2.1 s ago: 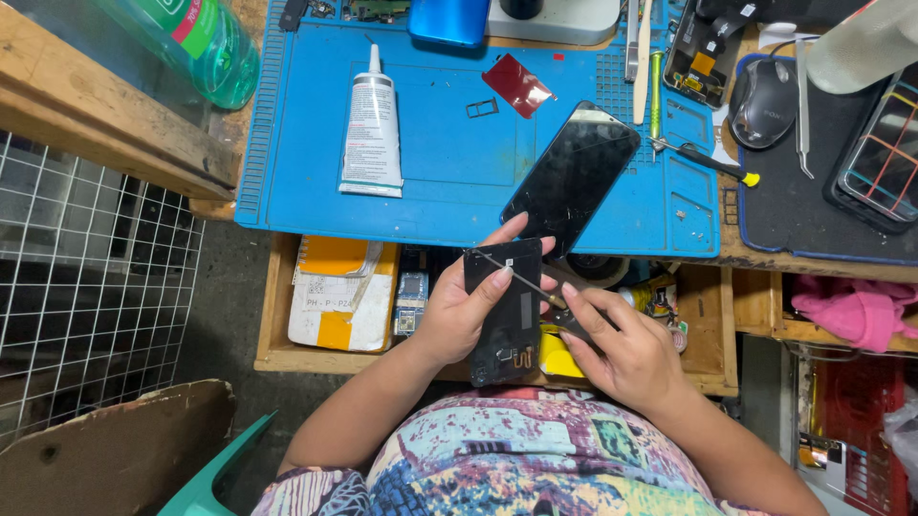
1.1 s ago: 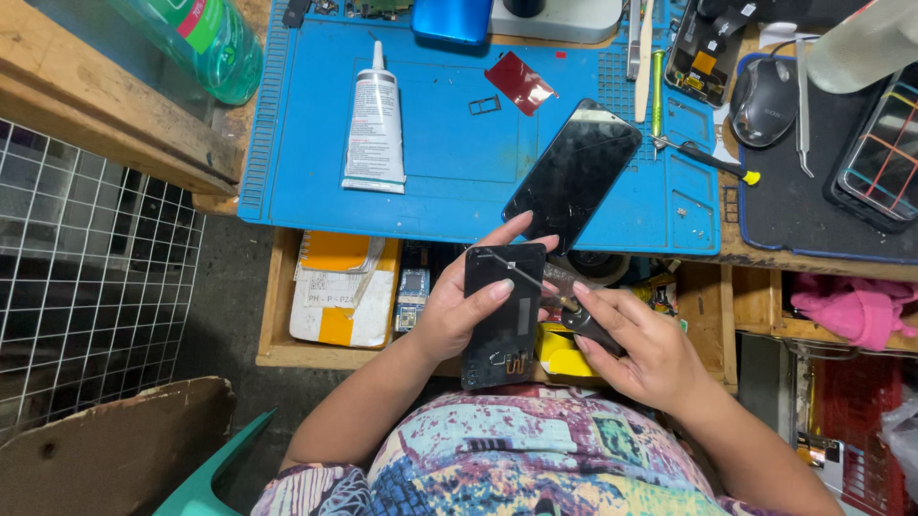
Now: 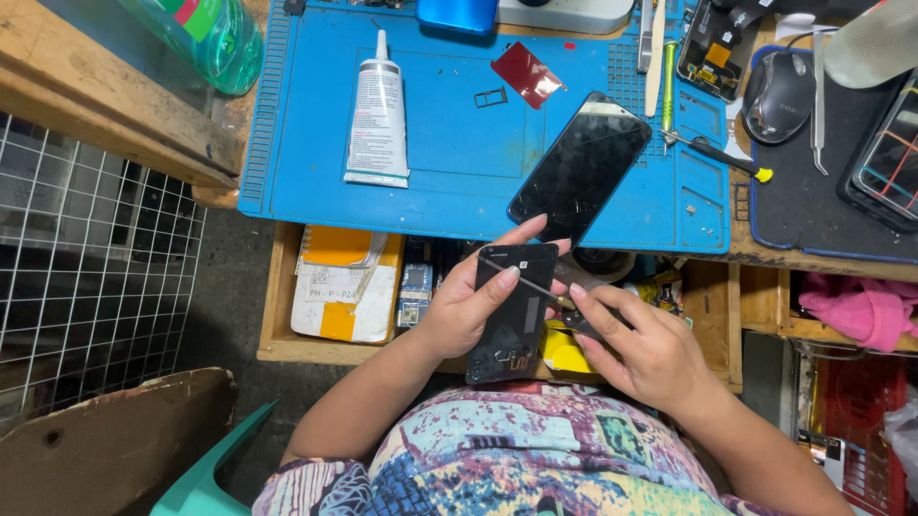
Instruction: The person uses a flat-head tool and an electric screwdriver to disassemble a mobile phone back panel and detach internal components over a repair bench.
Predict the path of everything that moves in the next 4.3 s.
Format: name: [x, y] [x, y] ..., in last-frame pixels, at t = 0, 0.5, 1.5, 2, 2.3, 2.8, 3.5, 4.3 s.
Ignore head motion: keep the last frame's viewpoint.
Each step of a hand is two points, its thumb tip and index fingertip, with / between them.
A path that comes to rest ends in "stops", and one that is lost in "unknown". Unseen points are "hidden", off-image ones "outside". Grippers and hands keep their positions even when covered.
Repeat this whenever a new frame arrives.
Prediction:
black electric screwdriver with long bit: [579, 321] [581, 320] [598, 314] [585, 326] [584, 324] [583, 331] [583, 333] [586, 324]
right hand: [580, 339]/[573, 288] [579, 335]/[574, 285] [594, 333]/[598, 284] [582, 342]/[577, 293] stops

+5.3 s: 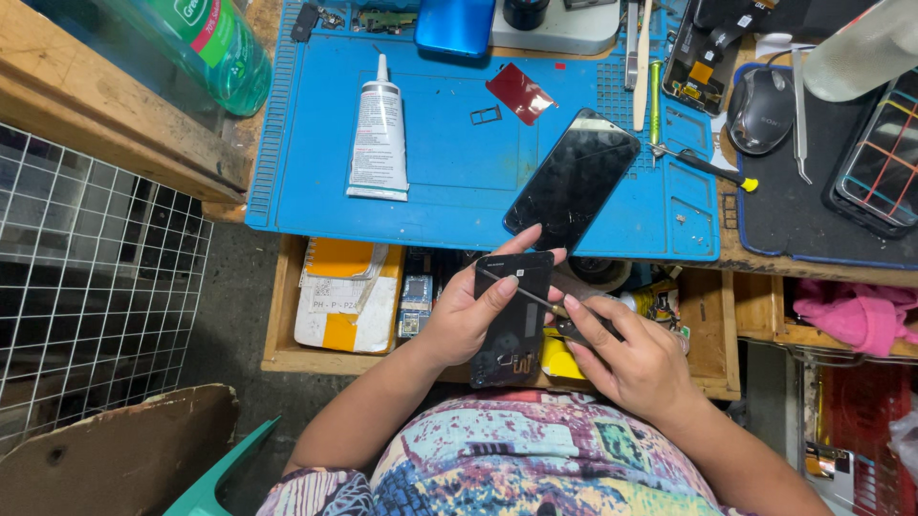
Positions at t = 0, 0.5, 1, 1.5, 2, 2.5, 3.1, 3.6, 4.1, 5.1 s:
black phone back panel: [511, 321] [512, 321] [511, 321] [511, 321] [515, 319] [556, 283] [572, 297] [582, 301] [589, 329] [594, 306]
black electric screwdriver with long bit: [574, 330] [575, 330] [578, 327] [578, 326] [614, 325] [547, 358] [547, 366] [554, 365] stops
left hand: [512, 279]/[536, 228] [514, 281]/[537, 230] [511, 280]/[534, 229] [515, 282]/[537, 231] [512, 280]/[476, 201] [535, 298]/[561, 307] [556, 293]/[553, 323] [566, 295]/[557, 322] [579, 304]/[572, 327] [572, 296]/[567, 324]
right hand: [572, 347]/[567, 299] [574, 346]/[570, 297] [578, 343]/[574, 296] [576, 344]/[573, 295] [610, 345]/[621, 279] [557, 365]/[547, 308] [633, 307]/[626, 277] [579, 225]/[555, 218] [590, 228]/[576, 226] [886, 303]/[851, 328]

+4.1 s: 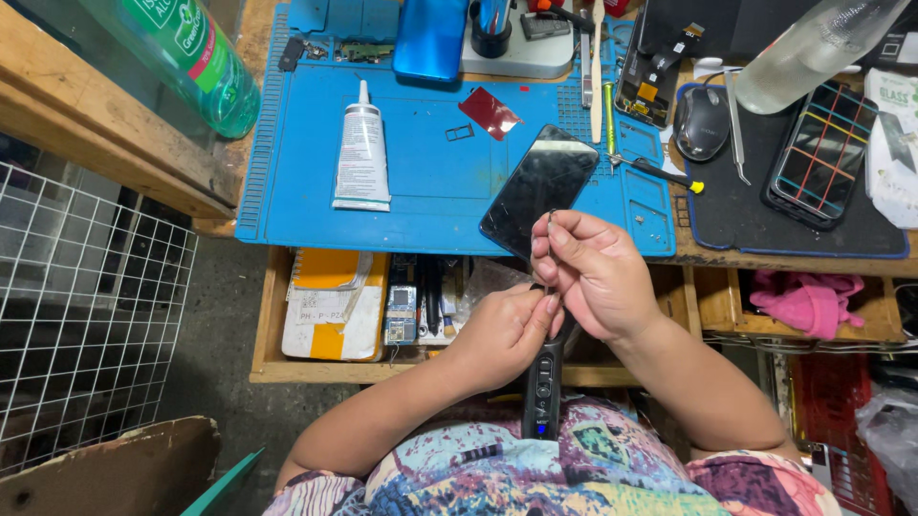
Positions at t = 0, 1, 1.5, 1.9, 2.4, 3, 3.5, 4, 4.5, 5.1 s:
black phone back panel: [565, 327] [568, 304] [564, 298] [503, 292] [480, 267] [488, 259] [492, 261] [495, 262] [481, 243] [534, 279]
black electric screwdriver with long bit: [544, 367] [539, 364] [540, 362] [557, 327] [613, 298] [543, 307] [551, 294] [556, 289] [590, 316] [631, 287]
left hand: [554, 303]/[549, 327] [547, 295]/[544, 324] [547, 290]/[571, 278] [489, 258]/[511, 231] [463, 247]/[416, 183] [449, 246]/[456, 199] [453, 249]/[465, 208] [456, 250]/[470, 208] [412, 247]/[410, 195] [499, 291]/[531, 256]
right hand: [559, 230]/[546, 230] [825, 283]/[800, 309] [575, 386]/[553, 330] [545, 365]/[536, 303] [583, 321]/[589, 274] [542, 321]/[534, 268] [542, 317]/[525, 278] [547, 315]/[535, 274] [613, 307]/[577, 267] [634, 296]/[633, 246]

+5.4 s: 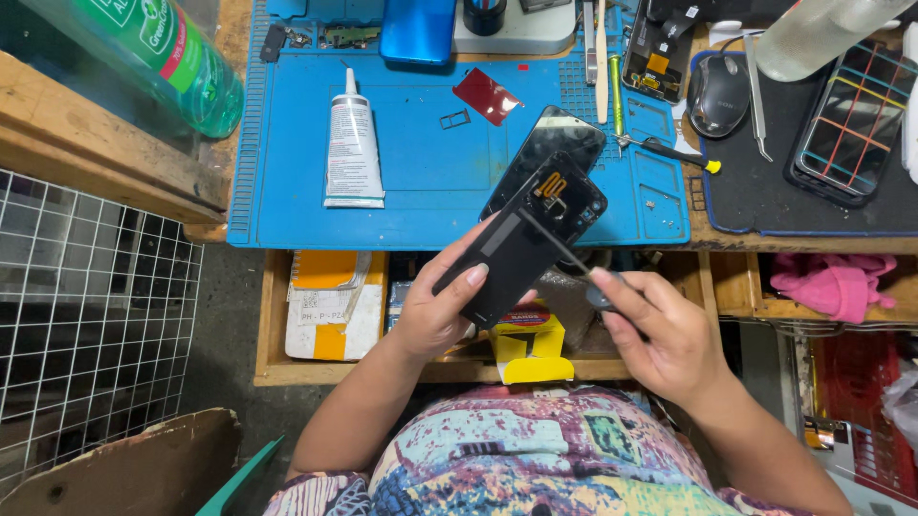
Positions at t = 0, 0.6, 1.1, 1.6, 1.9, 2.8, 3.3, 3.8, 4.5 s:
black phone back panel: [519, 245] [523, 244] [526, 245] [526, 244] [527, 243] [517, 318] [504, 312] stops
black electric screwdriver with long bit: [608, 297] [611, 293] [623, 285] [624, 285] [622, 290] [577, 326] [600, 296] [603, 297] [609, 293]
left hand: [479, 269]/[503, 217] [485, 277]/[506, 225] [486, 280]/[506, 227] [487, 281]/[506, 228] [484, 279]/[504, 227] [519, 290]/[548, 235] [507, 283]/[531, 222] [501, 277]/[540, 242] [504, 282]/[542, 246]
right hand: [607, 316]/[599, 272] [596, 319]/[579, 278] [607, 309]/[595, 269] [605, 311]/[595, 268] [606, 317]/[604, 271] [593, 336]/[568, 284] [592, 325]/[577, 291] [599, 327]/[575, 295] [599, 320]/[583, 287]

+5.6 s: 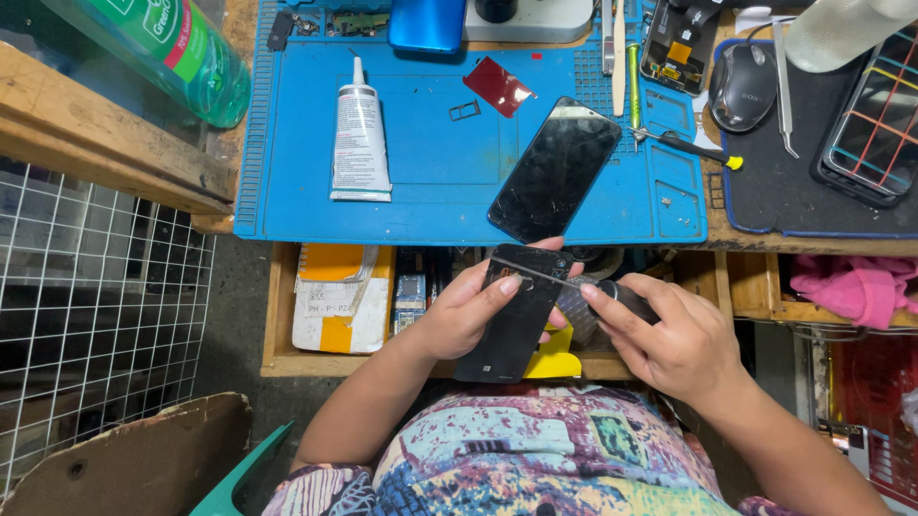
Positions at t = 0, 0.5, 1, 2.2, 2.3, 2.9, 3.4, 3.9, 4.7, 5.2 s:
black phone back panel: [514, 314] [512, 314] [510, 315] [508, 291] stops
left hand: [514, 281]/[555, 244] [514, 280]/[552, 241] [514, 285]/[555, 251] [491, 261]/[525, 213] stops
right hand: [609, 324]/[585, 292] [610, 323]/[587, 291] [624, 319]/[590, 293] [591, 316]/[582, 280] stops

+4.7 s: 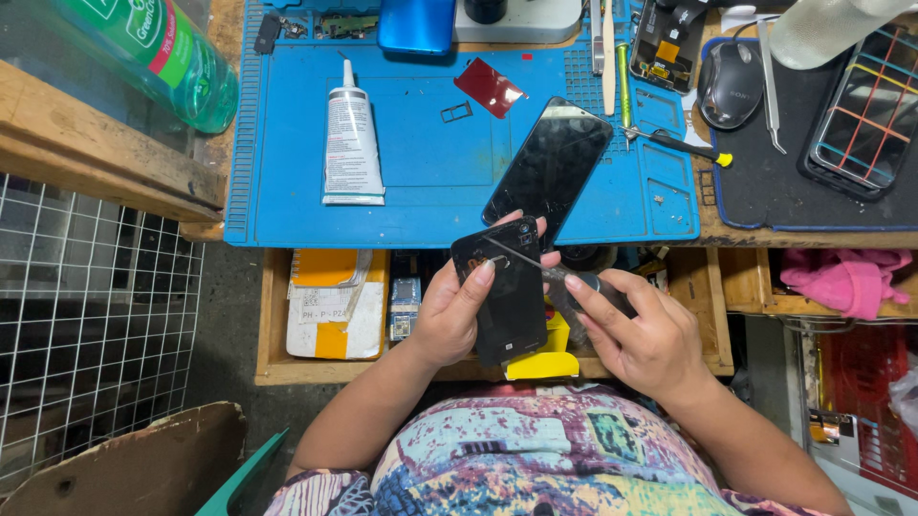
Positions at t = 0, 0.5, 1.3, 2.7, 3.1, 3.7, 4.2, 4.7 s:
black electric screwdriver with long bit: [592, 290] [593, 289] [612, 280] [595, 289] stops
right hand: [582, 312]/[570, 279] [583, 311]/[571, 278] [594, 303]/[589, 268] [585, 310]/[573, 277] stops

